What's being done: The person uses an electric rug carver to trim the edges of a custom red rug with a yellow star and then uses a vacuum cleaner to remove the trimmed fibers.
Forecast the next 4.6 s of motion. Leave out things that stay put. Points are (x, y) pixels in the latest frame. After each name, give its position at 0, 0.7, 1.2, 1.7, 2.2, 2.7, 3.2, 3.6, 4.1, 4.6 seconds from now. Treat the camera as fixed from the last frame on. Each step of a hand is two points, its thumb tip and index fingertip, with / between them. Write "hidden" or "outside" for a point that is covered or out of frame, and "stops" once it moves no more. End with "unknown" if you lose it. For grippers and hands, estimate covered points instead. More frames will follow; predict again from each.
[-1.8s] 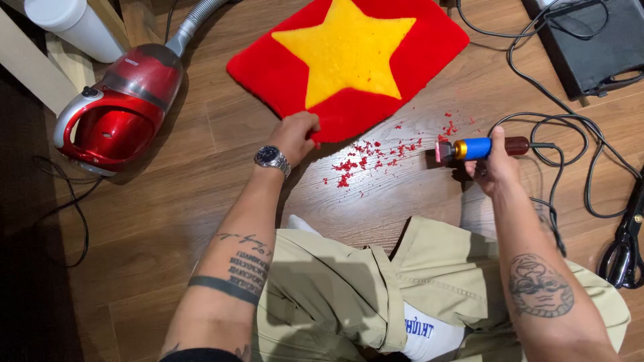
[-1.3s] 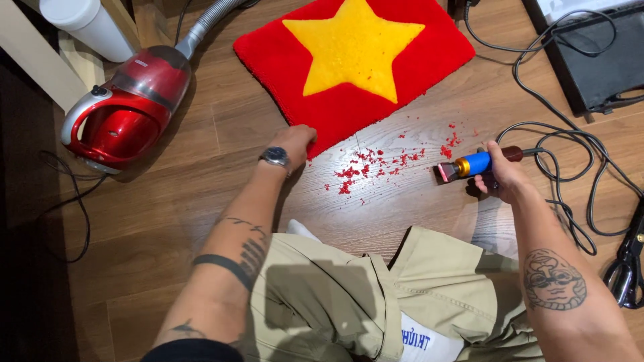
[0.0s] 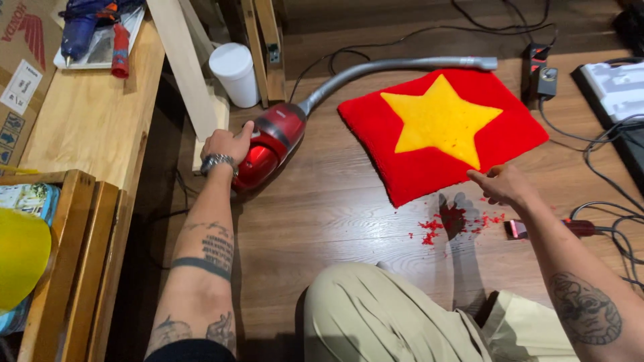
red handheld vacuum cleaner with gray hose: (268, 144) (333, 143) (324, 180) (270, 181) (261, 181) (295, 181) (325, 191) (334, 193) (334, 199) (336, 204)
left hand: (254, 125)/(238, 150) (296, 112)/(273, 127) (321, 152)/(294, 143) (266, 148)/(239, 133) (256, 150)/(227, 144) (294, 152)/(271, 145) (322, 161)/(303, 160) (326, 163)/(307, 164) (329, 167)/(317, 170) (340, 173)/(315, 177)
right hand: (468, 174)/(486, 190) (634, 81)/(580, 101) (550, 202)/(546, 207) (449, 236)/(469, 247) (376, 216)/(393, 225) (401, 208)/(425, 224) (451, 222)/(479, 248) (486, 246)/(527, 271) (488, 224)/(514, 252) (510, 261)/(534, 289)

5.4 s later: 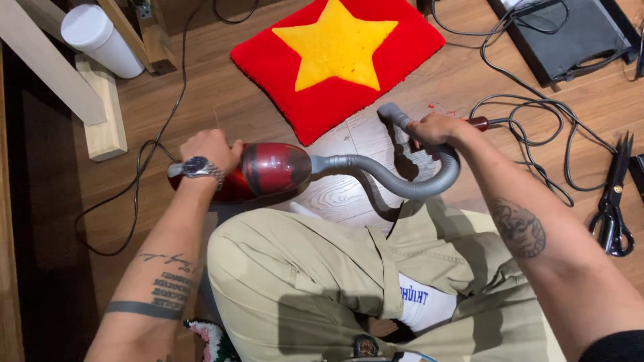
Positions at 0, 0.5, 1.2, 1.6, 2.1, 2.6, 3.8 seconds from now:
red handheld vacuum cleaner with gray hose: (247, 172) (242, 162) (243, 167) (242, 172) (241, 170) (235, 180) (227, 177)
left hand: (239, 141)/(220, 143) (311, 117)/(317, 99) (311, 118)/(320, 102) (312, 118)/(322, 102) (330, 109)/(317, 109) (332, 110)/(314, 98) (331, 107)/(323, 86)
right hand: (408, 125)/(416, 146) (400, 118)/(401, 111) (416, 88)/(417, 82) (441, 72)/(447, 72) (376, 61)/(379, 75) (386, 42)/(388, 49) (423, 29)/(433, 41)

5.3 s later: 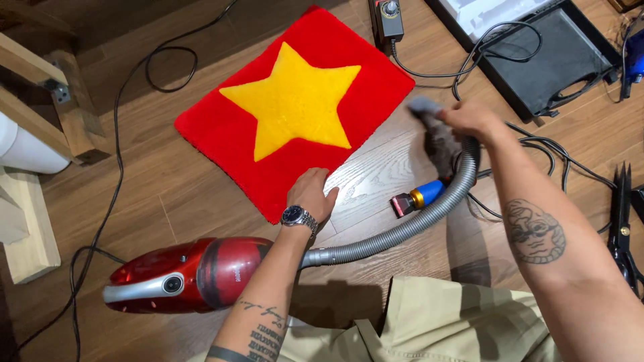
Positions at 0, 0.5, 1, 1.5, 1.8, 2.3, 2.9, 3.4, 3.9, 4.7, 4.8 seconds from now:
red rug with yellow star: (294, 105) (294, 105) (294, 105) (294, 105) (294, 105) (294, 105) (294, 105) (298, 109) (297, 105) (294, 132) (293, 135)
red handheld vacuum cleaner with gray hose: (193, 276) (187, 279) (192, 270) (197, 268) (198, 268) (210, 252) (199, 252) (210, 254) (214, 247) (216, 252) (215, 254)
left hand: (335, 189)/(325, 171) (332, 190)/(324, 170) (308, 177)/(305, 152) (308, 176)/(305, 154) (306, 176)/(303, 154) (291, 173)/(304, 157) (314, 176)/(300, 157) (292, 169)/(282, 149) (291, 178)/(282, 151) (310, 222)/(293, 178) (310, 228)/(292, 179)
right hand: (439, 114)/(447, 125) (431, 110)/(438, 122) (377, 176)/(371, 163) (442, 100)/(450, 112) (402, 135)/(415, 136) (332, 224)/(329, 210) (432, 196)/(443, 195) (422, 175)/(432, 168) (341, 205)/(339, 195) (405, 160)/(421, 156) (408, 168)/(423, 166)

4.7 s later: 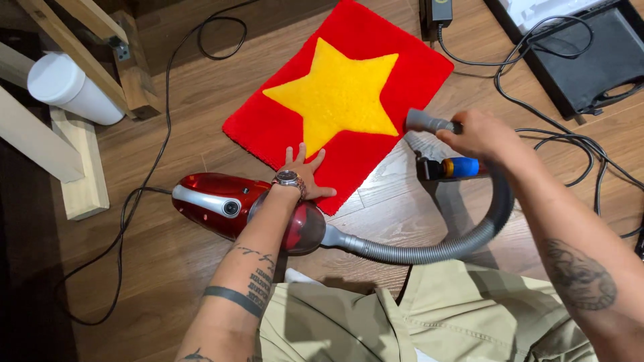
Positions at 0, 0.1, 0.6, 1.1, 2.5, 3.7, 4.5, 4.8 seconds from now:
red rug with yellow star: (336, 99) (335, 101) (350, 123) (350, 123) (343, 110) (337, 125) (334, 121) (334, 119)
red handheld vacuum cleaner with gray hose: (245, 211) (245, 212) (260, 210) (226, 201) (136, 214) stops
electric rug carver with blue grip: (462, 167) (462, 167) (462, 167) (462, 167) (489, 165) (483, 133) stops
left hand: (336, 192)/(323, 149) (335, 197)/(322, 150) (237, 215)/(214, 204) (192, 226)/(179, 242) (331, 190)/(326, 163) (392, 185)/(390, 160) (393, 180)/(388, 154) (391, 179)/(388, 154)
right hand: (437, 139)/(453, 137) (440, 146)/(454, 146) (533, 127)/(530, 133) (629, 108)/(615, 119) (488, 156)/(502, 147) (395, 208)/(410, 211) (396, 191)/(399, 203) (389, 196)/(402, 199)

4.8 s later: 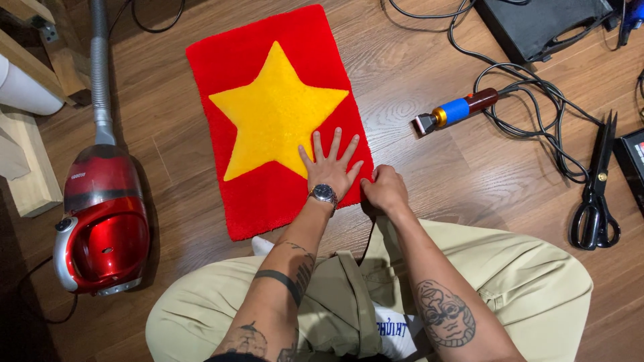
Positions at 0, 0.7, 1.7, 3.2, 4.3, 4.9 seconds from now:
left hand: (361, 164)/(356, 136) (358, 164)/(360, 141) (354, 172)/(357, 163) (353, 190)/(347, 179) (344, 166)/(326, 123) (329, 77)/(326, 53)
right hand: (361, 181)/(375, 183) (355, 168)/(367, 170) (371, 188)/(370, 180) (381, 156)/(380, 151) (342, 138)/(334, 119) (331, 102)/(328, 81)

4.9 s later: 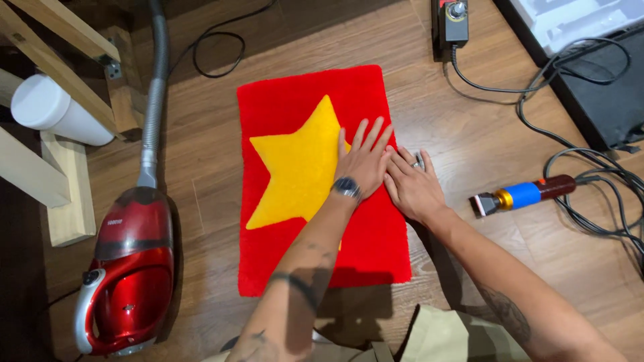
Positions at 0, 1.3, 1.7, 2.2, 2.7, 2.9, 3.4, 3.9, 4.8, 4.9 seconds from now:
left hand: (389, 154)/(388, 127) (378, 93)/(378, 70) (377, 120)/(375, 93) (374, 132)/(371, 107) (384, 196)/(385, 169) (385, 202)/(385, 174) (394, 329)/(373, 284) (438, 355)/(416, 301) (298, 321)/(283, 281) (304, 325)/(289, 283)
right hand: (387, 178)/(386, 155) (348, 179)/(369, 146) (340, 180)/(364, 145) (334, 264)/(348, 218) (367, 268)/(362, 246) (439, 237)/(435, 227) (555, 257)/(532, 262) (581, 293)/(556, 307) (492, 285)/(496, 281) (479, 289)/(487, 286)

